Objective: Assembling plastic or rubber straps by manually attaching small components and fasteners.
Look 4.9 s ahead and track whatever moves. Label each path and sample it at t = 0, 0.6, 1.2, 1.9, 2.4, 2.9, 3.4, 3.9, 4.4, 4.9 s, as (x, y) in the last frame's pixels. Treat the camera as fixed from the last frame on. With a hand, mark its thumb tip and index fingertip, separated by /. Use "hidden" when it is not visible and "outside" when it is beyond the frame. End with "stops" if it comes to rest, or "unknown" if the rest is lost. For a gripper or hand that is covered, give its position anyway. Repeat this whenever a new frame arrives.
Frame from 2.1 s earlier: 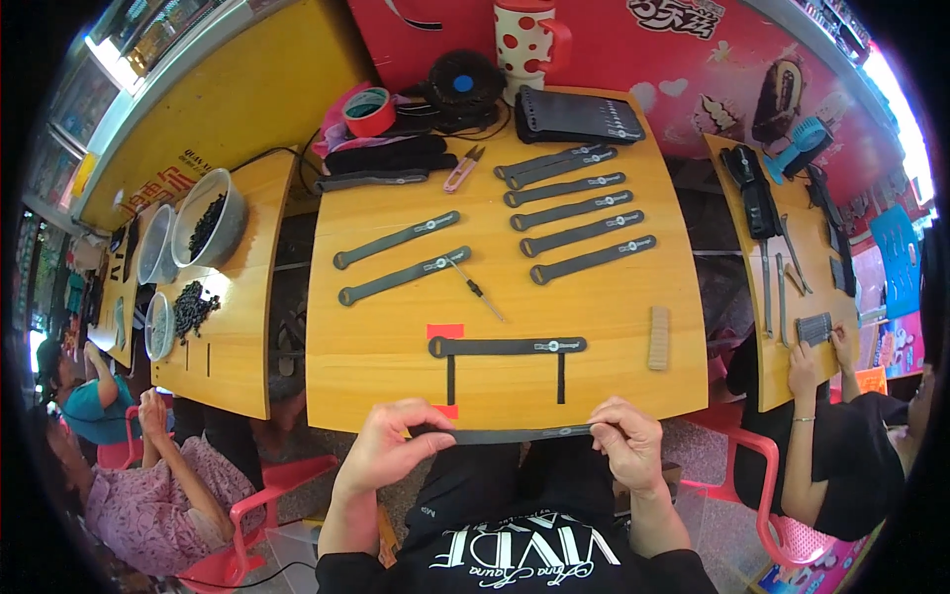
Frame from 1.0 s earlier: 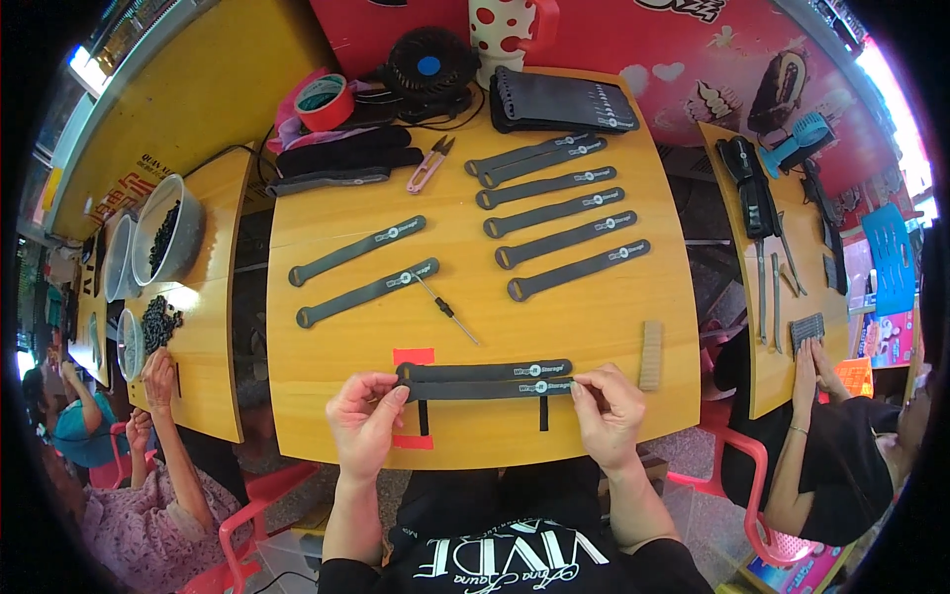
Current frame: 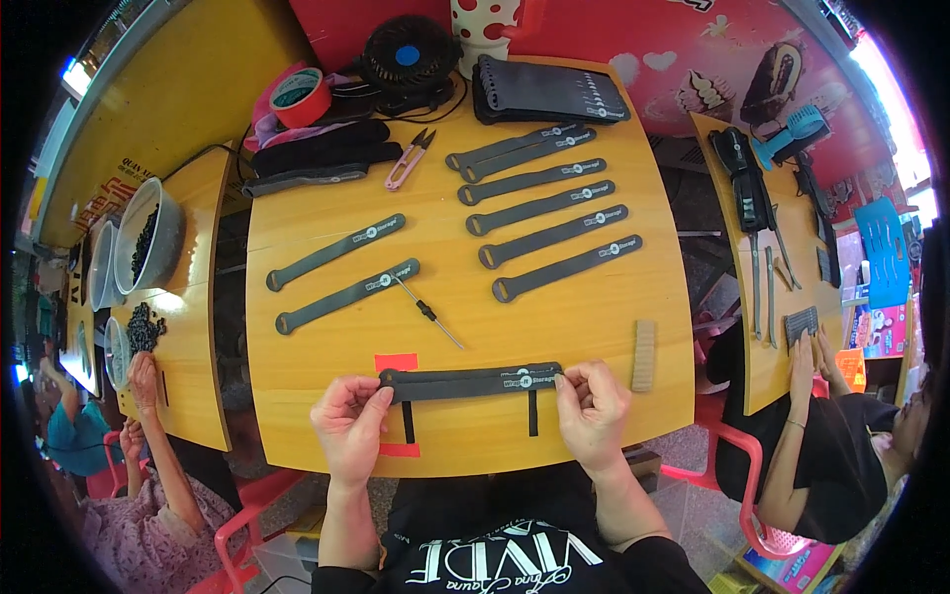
left hand: (386, 391)/(378, 386) (385, 391)/(377, 386) (386, 392)/(379, 387) (394, 391)/(387, 389) (393, 388)/(386, 387) (395, 387)/(388, 388) (397, 385)/(387, 389) (386, 385)/(382, 390) (387, 377)/(382, 381) (426, 419)/(421, 398)
right hand: (562, 379)/(571, 380) (560, 377)/(571, 381) (561, 378)/(571, 381) (565, 379)/(574, 380) (567, 379)/(576, 381) (569, 373)/(576, 380) (570, 376)/(577, 380) (570, 373)/(576, 377) (566, 370)/(575, 375) (571, 357)/(578, 362)

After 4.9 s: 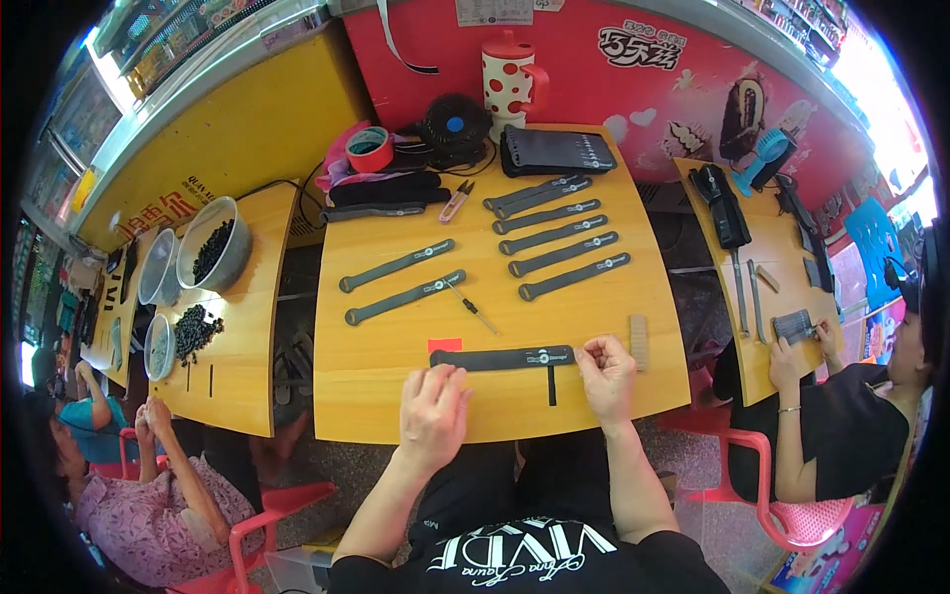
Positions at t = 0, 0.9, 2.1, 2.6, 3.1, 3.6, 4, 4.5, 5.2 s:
dark gray strap with white logo: (505, 361) (484, 364) (501, 363) stops
dark gray strap with white logo: (405, 298) (405, 298) (404, 291) (522, 439) (511, 404) (504, 383) stops
left hand: (464, 394)/(462, 373) (548, 371)/(564, 338) (392, 297)/(391, 290) (491, 453)/(499, 443) (443, 411)/(446, 405) (434, 381)/(430, 375) (427, 381)/(421, 376) stops
right hand: (580, 350)/(585, 354) (573, 361)/(580, 354) (576, 360)/(578, 356) (549, 441)/(553, 426) (578, 401)/(578, 400) (578, 382)/(577, 374) (576, 378)/(580, 368) (575, 371)/(581, 360) (575, 370)/(581, 358)

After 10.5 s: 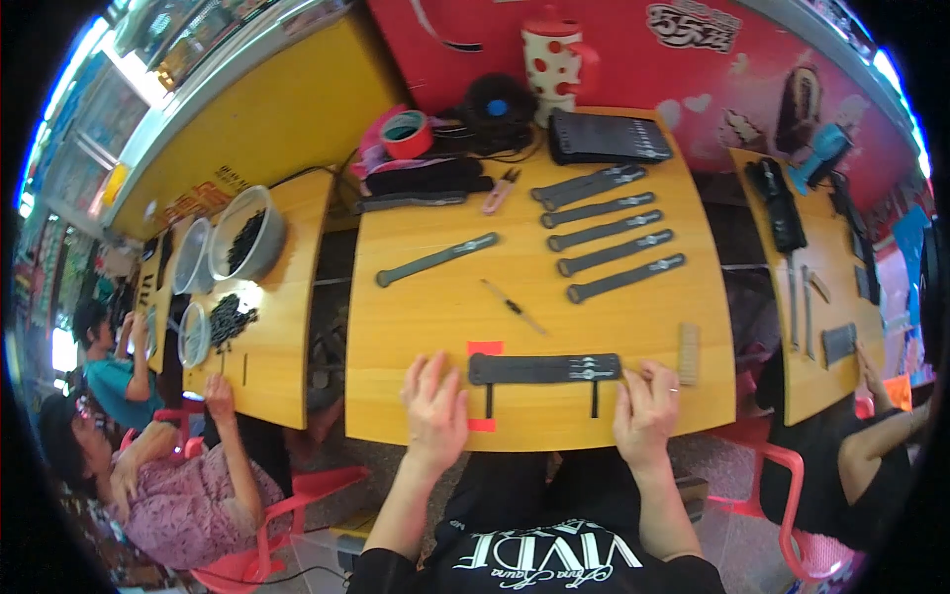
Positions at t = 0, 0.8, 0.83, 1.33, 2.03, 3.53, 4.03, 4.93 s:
dark gray strap with white logo: (545, 376) (541, 379) (541, 378) (504, 380) (498, 380) (540, 377) stops
dark gray strap with white logo: (436, 258) (436, 258) (436, 258) (436, 258) (436, 258) (559, 459) (570, 431) (548, 390)
left hand: (456, 396)/(453, 373) (467, 393)/(465, 373) (471, 395)/(470, 375) (569, 400)/(603, 359) (583, 386)/(607, 353) (499, 471)/(490, 476) (496, 447)/(490, 443) (470, 395)/(468, 385)
right hand: (624, 389)/(630, 373) (612, 385)/(621, 378) (611, 385)/(620, 379) (612, 383)/(620, 383) (609, 380)/(619, 379) (602, 486)/(614, 440) (642, 436)/(637, 416) (622, 391)/(620, 382)

